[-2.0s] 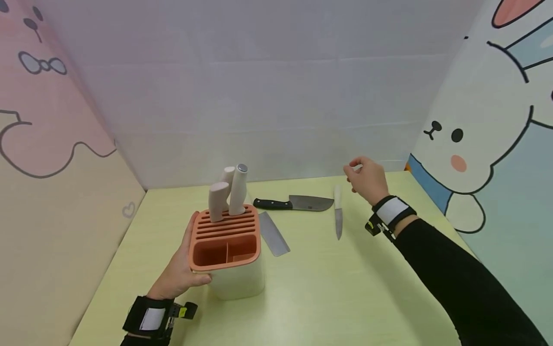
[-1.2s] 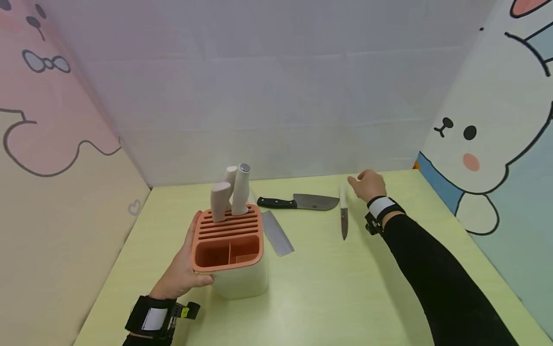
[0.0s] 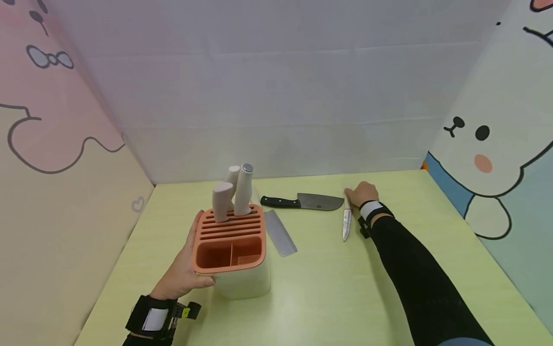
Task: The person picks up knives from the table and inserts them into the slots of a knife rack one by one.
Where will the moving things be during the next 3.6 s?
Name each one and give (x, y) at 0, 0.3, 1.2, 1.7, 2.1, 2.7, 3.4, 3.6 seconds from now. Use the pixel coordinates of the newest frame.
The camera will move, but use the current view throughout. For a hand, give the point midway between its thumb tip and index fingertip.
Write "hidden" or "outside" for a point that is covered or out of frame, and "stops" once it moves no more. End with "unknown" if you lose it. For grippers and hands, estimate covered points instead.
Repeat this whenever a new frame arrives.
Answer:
small white-handled paring knife: (347, 210) (348, 212) (356, 236) (359, 259) (359, 256) (354, 226) (333, 190) (317, 185)
right hand: (350, 195) (348, 197) (352, 220) (353, 239) (354, 236) (357, 197) (352, 164) (338, 158)

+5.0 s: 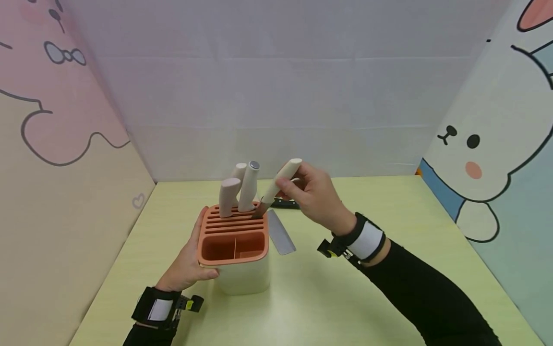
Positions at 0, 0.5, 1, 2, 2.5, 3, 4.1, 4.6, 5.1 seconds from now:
small white-handled paring knife: (269, 198) (262, 210) (259, 212) (265, 215) (263, 215) (249, 219) stops
right hand: (277, 181) (264, 198) (261, 203) (303, 185) (281, 208) (257, 212) (298, 203) (288, 207) (285, 210)

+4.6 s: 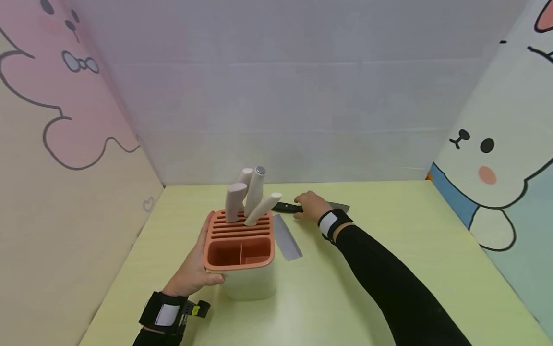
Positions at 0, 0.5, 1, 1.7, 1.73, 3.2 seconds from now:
black-handled kitchen knife: (300, 209) (308, 208) (322, 215) (352, 235) (353, 235) (354, 223)
right hand: (294, 209) (290, 212) (304, 216) (334, 231) (335, 231) (335, 210)

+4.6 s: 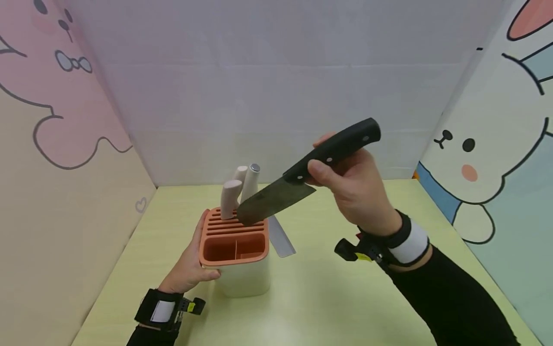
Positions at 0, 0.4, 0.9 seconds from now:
black-handled kitchen knife: (296, 179) (275, 180) (255, 193)
right hand: (313, 156) (283, 161) (257, 182)

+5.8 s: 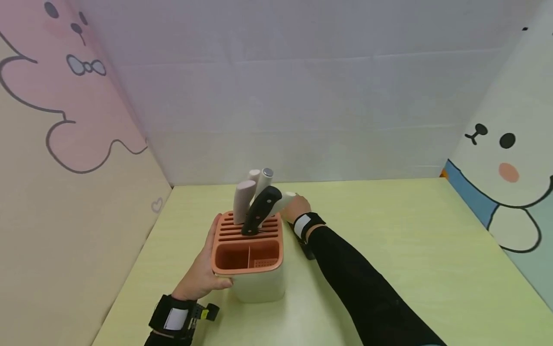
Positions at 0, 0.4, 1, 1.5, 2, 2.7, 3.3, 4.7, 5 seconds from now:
white-handled cleaver: (322, 235) (332, 231) (356, 233) (357, 250) (360, 264) (363, 265) (362, 259) (327, 189) (316, 194)

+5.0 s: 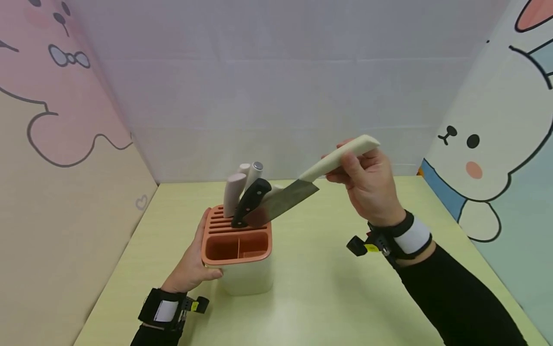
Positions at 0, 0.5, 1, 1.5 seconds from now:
white-handled cleaver: (301, 186) (272, 203) (257, 211) (254, 220)
right hand: (341, 153) (294, 174) (261, 197) (257, 209)

